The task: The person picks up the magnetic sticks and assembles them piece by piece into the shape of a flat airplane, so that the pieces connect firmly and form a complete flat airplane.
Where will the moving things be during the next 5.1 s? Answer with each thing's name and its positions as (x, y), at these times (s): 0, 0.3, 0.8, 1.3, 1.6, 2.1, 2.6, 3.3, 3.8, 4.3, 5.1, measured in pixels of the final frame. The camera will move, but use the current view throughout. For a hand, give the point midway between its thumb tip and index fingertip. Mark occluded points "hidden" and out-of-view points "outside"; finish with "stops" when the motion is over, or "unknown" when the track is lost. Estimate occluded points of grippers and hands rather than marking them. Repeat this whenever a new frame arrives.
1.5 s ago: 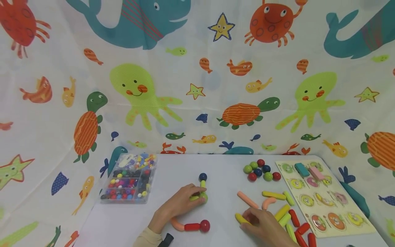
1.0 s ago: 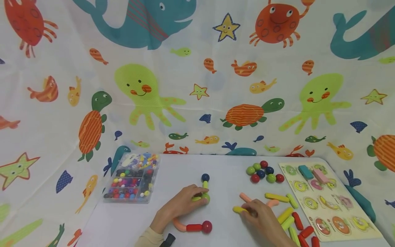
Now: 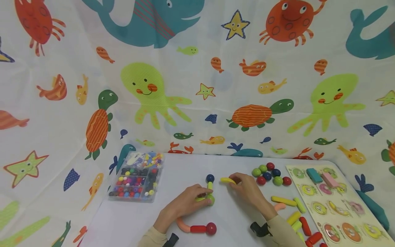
curved yellow magnetic stick: (228, 180) (224, 176) stops
red magnetic ball: (286, 181) (286, 181) (286, 181) (286, 181) (286, 181) (286, 181) (286, 181) (288, 180) (288, 176) (270, 169) (239, 179)
left hand: (209, 199) (209, 199) (209, 200) (208, 203) (209, 202) (209, 202) (208, 200) (206, 194) (206, 180) (217, 174) (218, 177)
right hand: (226, 183) (222, 179) (219, 178) (218, 179) (224, 175) (254, 169) (284, 175) (286, 180) (286, 175) (266, 170) (236, 179)

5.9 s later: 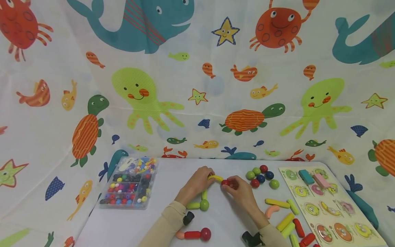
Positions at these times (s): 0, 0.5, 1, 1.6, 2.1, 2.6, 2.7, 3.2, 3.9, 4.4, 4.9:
long straight pink magnetic stick: (249, 207) (249, 207) (249, 207) (249, 207) (247, 205) (236, 199) (233, 198) (229, 198) (223, 196) stops
left hand: (212, 179) (209, 178) (200, 183) (197, 188) (195, 191) (197, 194) (197, 195) (202, 201) (203, 204) stops
right hand: (221, 185) (222, 185) (234, 179) (240, 197) (242, 206) (232, 199) (230, 198) (225, 195) (220, 193) (229, 188) (265, 175)

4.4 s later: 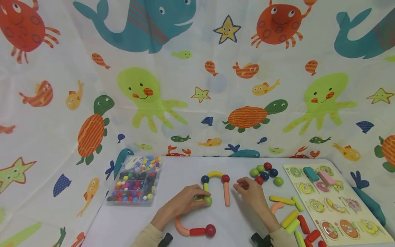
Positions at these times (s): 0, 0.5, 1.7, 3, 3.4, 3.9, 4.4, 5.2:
green magnetic ball: (278, 181) hidden (278, 181) (257, 184) (245, 192) (234, 206) (232, 207) (233, 209)
left hand: (206, 202) (206, 202) (206, 202) (226, 194) (227, 195) (228, 192) (228, 192) (202, 189)
right hand: (233, 185) (269, 172) (277, 180) (254, 183) (242, 192) (231, 207) (229, 208) (253, 195)

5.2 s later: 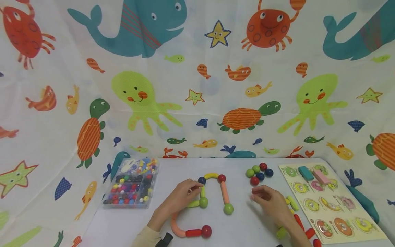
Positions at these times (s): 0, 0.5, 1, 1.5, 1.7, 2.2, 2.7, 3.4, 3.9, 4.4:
short lime-green magnetic stick: (293, 203) (293, 203) (293, 203) (292, 202) (292, 202) (291, 197) (260, 189) (220, 199) (214, 202) (214, 202)
left hand: (198, 190) (197, 194) (198, 196) (199, 198) (199, 199) (200, 199) (201, 201) (202, 203) (202, 204) (204, 202)
right hand: (249, 195) (272, 186) (293, 197) (289, 202) (289, 203) (287, 198) (257, 191) (215, 201) (210, 205) (219, 202)

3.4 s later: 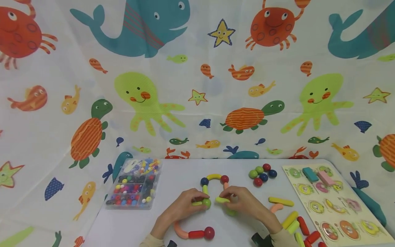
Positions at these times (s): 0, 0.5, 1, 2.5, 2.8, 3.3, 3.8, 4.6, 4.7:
curved yellow magnetic stick: (214, 176) (214, 176) (214, 176) (212, 174) (212, 174) (211, 173) (208, 164) (205, 158) (205, 157)
red magnetic ball: (225, 180) (225, 180) (225, 180) (223, 175) (223, 175) (221, 173) (217, 164) (215, 159) (215, 159)
long straight pink magnetic stick: (226, 186) (226, 186) (226, 186) (226, 188) (225, 188) (224, 186) (219, 176) (217, 169) (217, 170)
green magnetic ball: (231, 211) (231, 211) (231, 211) (229, 204) (229, 204) (228, 202) (222, 190) (219, 182) (219, 182)
short lime-green magnetic stick: (223, 200) (218, 204) (218, 204) (218, 203) (218, 203) (217, 201) (211, 189) (209, 181) (209, 181)
multicolored magnetic stick-and-ball airplane assembly: (206, 203) (207, 204) (206, 203) (206, 203) (206, 202) (205, 201) (201, 188) (199, 181) (199, 181)
left hand: (205, 204) (205, 205) (208, 203) (202, 204) (179, 213) (185, 236) (180, 219) (179, 209) (178, 209)
right hand: (219, 203) (213, 206) (222, 203) (225, 206) (226, 206) (224, 204) (219, 193) (217, 184) (217, 184)

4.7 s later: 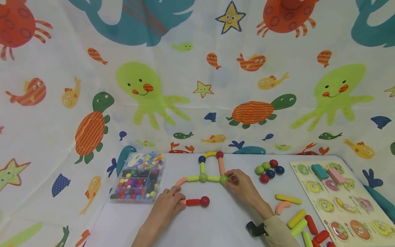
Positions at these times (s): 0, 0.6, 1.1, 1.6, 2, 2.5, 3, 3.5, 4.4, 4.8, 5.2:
short red magnetic stick: (311, 224) (311, 224) (311, 224) (311, 224) (312, 223) (310, 219) (293, 202) (246, 201) (212, 216) (212, 214) (207, 214)
left hand: (182, 206) (184, 206) (186, 206) (187, 207) (187, 207) (187, 208) (187, 206) (190, 207) (194, 207) stops
right hand: (222, 181) (231, 178) (269, 182) (304, 204) (307, 221) (306, 218) (288, 202) (243, 201) (209, 217) (206, 218) (203, 216)

